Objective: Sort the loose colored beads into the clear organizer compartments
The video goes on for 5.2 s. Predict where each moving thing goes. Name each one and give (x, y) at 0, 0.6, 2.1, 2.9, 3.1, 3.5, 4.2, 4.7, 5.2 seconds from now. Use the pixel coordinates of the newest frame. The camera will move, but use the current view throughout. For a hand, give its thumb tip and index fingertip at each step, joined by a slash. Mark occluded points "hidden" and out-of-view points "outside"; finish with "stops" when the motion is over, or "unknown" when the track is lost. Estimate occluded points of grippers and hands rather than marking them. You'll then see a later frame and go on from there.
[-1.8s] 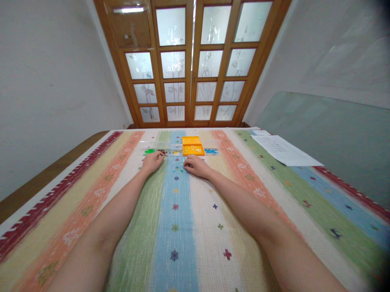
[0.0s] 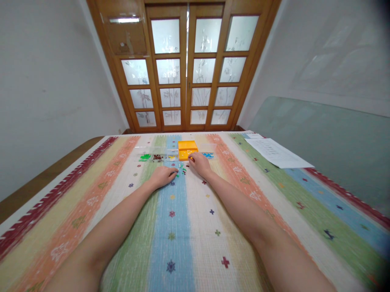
left hand: (176, 174)/(178, 172) (174, 171)/(174, 170) (172, 171)/(172, 171) (182, 179)/(187, 174) (182, 179)/(188, 176) (182, 176)/(187, 177) (157, 158)/(160, 154) (159, 160)/(162, 158) (157, 160)/(160, 158)
right hand: (190, 159)/(188, 159) (198, 155)/(196, 154) (193, 156)/(188, 155) (204, 152)/(202, 154) (202, 153)/(200, 155) (200, 154)/(198, 156) (186, 162)/(185, 164) (173, 180)/(170, 182) (179, 170)/(175, 170)

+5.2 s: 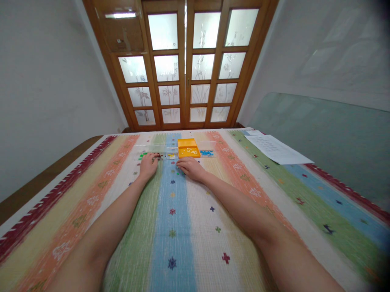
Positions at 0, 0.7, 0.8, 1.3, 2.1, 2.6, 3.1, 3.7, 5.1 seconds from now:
left hand: (157, 159)/(160, 157) (173, 169)/(177, 166) (176, 172)/(181, 169) (178, 174)/(183, 169) (177, 173)/(184, 172) (172, 166)/(178, 164) (158, 159)/(161, 156) (152, 158)/(154, 154) (182, 177)/(189, 179)
right hand: (179, 168)/(175, 168) (195, 156)/(194, 157) (192, 159)/(191, 161) (186, 165)/(186, 166) (187, 163)/(187, 165) (185, 165)/(184, 166) (185, 164)/(183, 163) (189, 160)/(188, 161) (194, 154)/(191, 154)

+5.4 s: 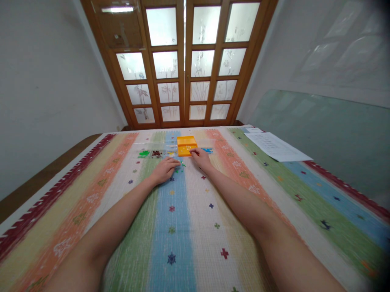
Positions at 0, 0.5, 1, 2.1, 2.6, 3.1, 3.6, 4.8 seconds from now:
dark brown bead: (175, 166) (158, 154) hidden hidden hidden hidden hidden hidden
left hand: (175, 168)/(183, 166) (157, 157)/(159, 151) (163, 161)/(166, 156) (171, 167)/(177, 163) (174, 169)/(179, 167) (179, 173)/(183, 167) (178, 170)/(182, 168) (159, 154)/(163, 155)
right hand: (193, 153)/(190, 153) (191, 155)/(187, 155) (179, 168)/(177, 169) (186, 155)/(181, 154) (183, 162)/(180, 163) (190, 153)/(185, 150) (190, 155)/(186, 154) (187, 157)/(185, 157)

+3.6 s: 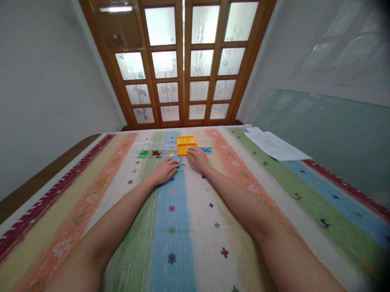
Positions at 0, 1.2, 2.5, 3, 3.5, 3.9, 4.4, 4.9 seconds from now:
left hand: (177, 169)/(182, 167) (159, 154)/(163, 155) (170, 165)/(174, 165) (174, 168)/(177, 169) (176, 173)/(179, 172) (176, 172)/(177, 172) (174, 168)/(174, 168) (174, 169)/(175, 170)
right hand: (189, 154)/(185, 154) (187, 156)/(184, 157) (184, 163)/(184, 164) (195, 151)/(193, 150) (188, 157)/(186, 158) (184, 166)/(183, 164) (185, 164)/(185, 165) (184, 162)/(184, 164)

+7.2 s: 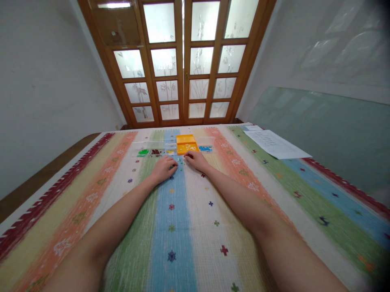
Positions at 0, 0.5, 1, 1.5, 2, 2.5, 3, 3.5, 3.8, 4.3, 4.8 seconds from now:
left hand: (177, 167)/(178, 168) (146, 151)/(145, 151) (141, 151)/(140, 152) (144, 152)/(143, 153) (164, 159)/(165, 160) (179, 171)/(182, 164) (179, 170)/(181, 163) (179, 168)/(182, 163) (179, 169)/(183, 163) (175, 165)/(178, 163) (170, 168)/(174, 166)
right hand: (186, 157)/(184, 158) (177, 168)/(173, 168) (177, 167)/(172, 166) (176, 168)/(171, 166) (190, 151)/(186, 147) (186, 155)/(184, 156) (185, 156)/(184, 157) (185, 157)/(183, 158) (184, 159)/(182, 160) (182, 164)/(181, 163) (182, 164)/(182, 164)

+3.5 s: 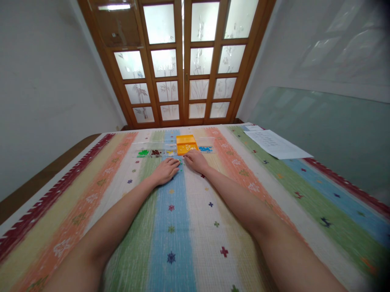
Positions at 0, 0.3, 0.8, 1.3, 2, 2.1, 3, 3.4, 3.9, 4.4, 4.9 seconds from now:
left hand: (179, 169)/(182, 163) (179, 169)/(183, 164) (175, 166)/(178, 163) (170, 169)/(174, 166) (171, 168)/(173, 168) (171, 166)/(172, 165) (141, 151)/(140, 150) (136, 154)/(134, 148) (154, 154)/(157, 153) (175, 169)/(181, 165) (178, 172)/(185, 171)
right hand: (185, 157)/(183, 159) (184, 159)/(182, 160) (182, 164)/(181, 164) (182, 164)/(182, 164) (182, 163)/(180, 164) (183, 163)/(181, 164) (189, 155)/(186, 155) (189, 153)/(186, 152) (192, 151)/(188, 147) (183, 162)/(178, 160) (184, 159)/(179, 159)

